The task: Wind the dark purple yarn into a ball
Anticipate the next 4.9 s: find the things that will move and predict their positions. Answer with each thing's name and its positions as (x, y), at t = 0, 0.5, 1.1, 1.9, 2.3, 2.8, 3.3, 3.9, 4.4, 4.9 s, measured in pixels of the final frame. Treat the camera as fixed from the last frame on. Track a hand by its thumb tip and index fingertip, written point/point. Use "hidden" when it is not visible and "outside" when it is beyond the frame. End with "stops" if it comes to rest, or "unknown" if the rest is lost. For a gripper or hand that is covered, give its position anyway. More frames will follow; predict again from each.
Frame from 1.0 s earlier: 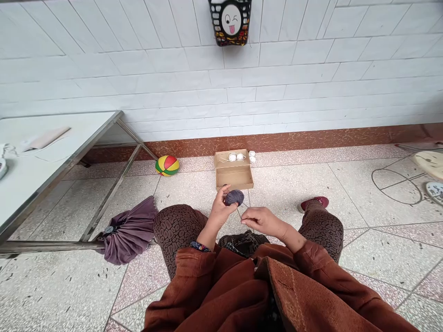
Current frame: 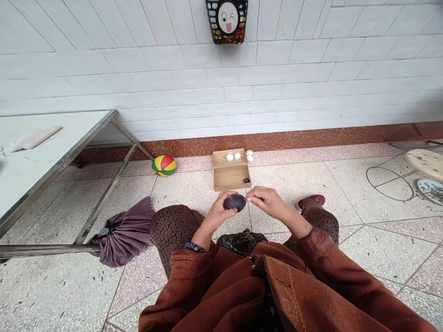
left hand: (237, 211)/(238, 196) (232, 200)/(230, 189) (241, 214)/(240, 190) (240, 213)/(238, 188) (231, 204)/(229, 190) (237, 210)/(237, 190) (236, 209)/(235, 194) (230, 205)/(229, 190) (230, 206)/(231, 192) (238, 212)/(236, 192)
right hand: (246, 200)/(244, 202) (236, 220)/(237, 224) (243, 199)/(243, 203) (242, 196)/(241, 201) (235, 231)/(237, 234) (241, 191)/(242, 197) (240, 200)/(239, 203) (236, 217)/(237, 219) (239, 204)/(240, 209) (242, 203)/(240, 205)

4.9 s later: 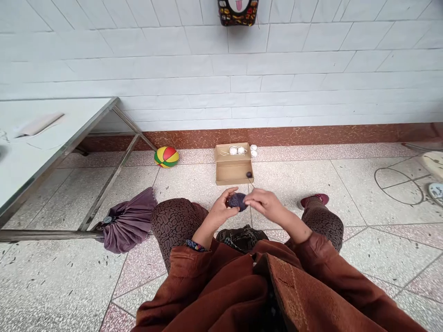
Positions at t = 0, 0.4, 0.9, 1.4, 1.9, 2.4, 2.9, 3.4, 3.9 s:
large dark purple yarn ball: (237, 201) (238, 197) (243, 206) (241, 198) (243, 204) (239, 198) (243, 206) (235, 200) (245, 211)
left hand: (240, 210)/(239, 190) (237, 202)/(238, 190) (243, 209)/(244, 190) (241, 207)/(242, 190) (245, 209)/(245, 197) (236, 202)/(239, 192) (246, 212)/(244, 194) (237, 203)/(235, 193) (243, 216)/(245, 192)
right hand: (245, 203)/(242, 204) (240, 214)/(241, 219) (248, 192)/(246, 195) (250, 200)/(249, 206) (247, 200)/(245, 202) (244, 207)/(241, 210) (248, 197)/(245, 200) (242, 219)/(240, 222) (247, 192)/(246, 197)

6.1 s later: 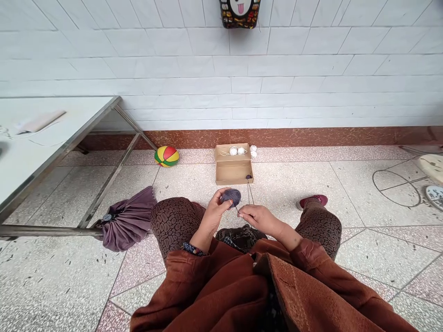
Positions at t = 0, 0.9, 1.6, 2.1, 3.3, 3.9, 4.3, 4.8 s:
large dark purple yarn ball: (230, 197) (229, 197) (232, 199) (242, 210) (229, 198) (238, 205) (232, 201) (238, 204)
left hand: (232, 200)/(231, 189) (231, 201)/(230, 191) (230, 199)/(231, 192) (239, 211)/(242, 191) (230, 199)/(230, 190) (233, 206)/(239, 192) (233, 202)/(233, 193) (232, 205)/(240, 192)
right hand: (240, 216)/(238, 219) (240, 216)/(239, 218) (239, 216)/(238, 219) (244, 193)/(244, 197) (235, 222)/(236, 226) (241, 195)/(240, 200) (237, 222)/(236, 225) (245, 201)/(243, 205)

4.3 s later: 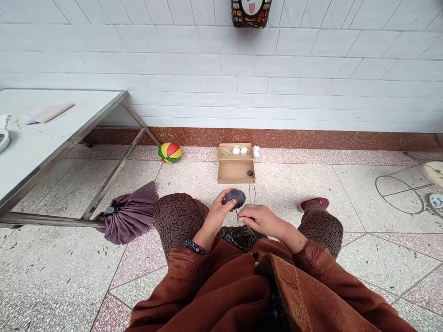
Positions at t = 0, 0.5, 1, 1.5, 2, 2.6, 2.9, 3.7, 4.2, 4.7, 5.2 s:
large dark purple yarn ball: (235, 198) (241, 202) (237, 197) (248, 210) (236, 194) (243, 205) (240, 199) (241, 204) (235, 197) (239, 200) (241, 206)
left hand: (236, 200)/(236, 191) (236, 202)/(243, 190) (239, 204)/(237, 189) (243, 211)/(247, 191) (235, 200)/(235, 187) (239, 207)/(243, 190) (238, 203)/(240, 190) (237, 208)/(243, 193) (233, 197)/(235, 188) (235, 203)/(239, 192) (241, 210)/(241, 191)
right hand: (239, 219)/(238, 222) (247, 199)/(245, 203) (239, 220)/(240, 223) (248, 190)/(247, 195) (242, 209)/(241, 212) (246, 194)/(244, 199) (245, 204)/(242, 207) (248, 197)/(246, 202) (240, 221)/(242, 227) (244, 203)/(245, 208) (244, 198)/(244, 201)

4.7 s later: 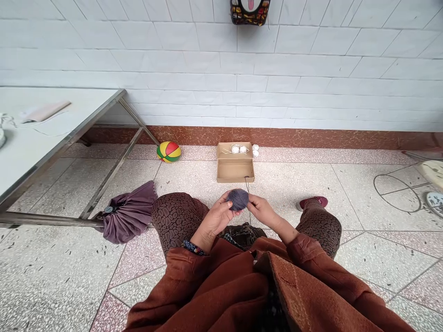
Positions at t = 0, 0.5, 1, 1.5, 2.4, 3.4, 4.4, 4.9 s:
large dark purple yarn ball: (238, 199) (240, 205) (229, 195) (241, 206) (232, 197) (238, 201) (235, 193) (231, 191)
left hand: (234, 203)/(238, 191) (240, 209)/(240, 191) (227, 195)/(228, 192) (239, 208)/(239, 191) (232, 200)/(232, 187) (234, 203)/(238, 188) (230, 198)/(234, 184) (229, 193)/(230, 188)
right hand: (243, 202)/(244, 207) (243, 197)/(243, 200) (239, 211)/(238, 215) (242, 191)/(240, 194) (236, 200)/(235, 202) (237, 187)/(237, 190) (240, 187)/(238, 190) (234, 211)/(234, 213)

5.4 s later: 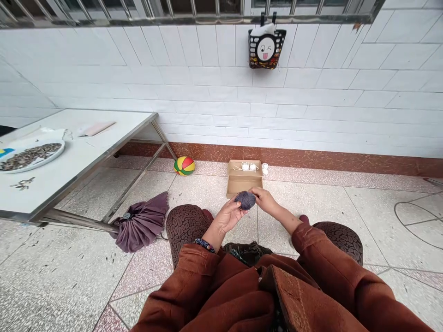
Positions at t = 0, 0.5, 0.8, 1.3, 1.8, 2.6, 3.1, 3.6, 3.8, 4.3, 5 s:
large dark purple yarn ball: (245, 200) (237, 187) (245, 185) (238, 163) (252, 173) (246, 172) (248, 168) (246, 170) (252, 174) (241, 164) (253, 174)
left hand: (242, 203)/(244, 194) (237, 187)/(237, 182) (243, 188)/(245, 176) (238, 165)/(238, 159) (249, 175)/(252, 164) (246, 175)/(248, 167) (245, 171)/(247, 163) (246, 172)/(246, 163) (250, 175)/(252, 163) (239, 166)/(239, 159) (249, 174)/(254, 165)
right hand: (248, 193)/(247, 196) (242, 196)/(240, 198) (246, 174)/(246, 179) (244, 179)/(242, 182) (251, 165)/(251, 169) (253, 164)/(251, 169) (250, 173)/(248, 175) (251, 172)/(249, 175) (255, 165)/(254, 169) (247, 180)/(246, 184) (256, 167)/(255, 171)

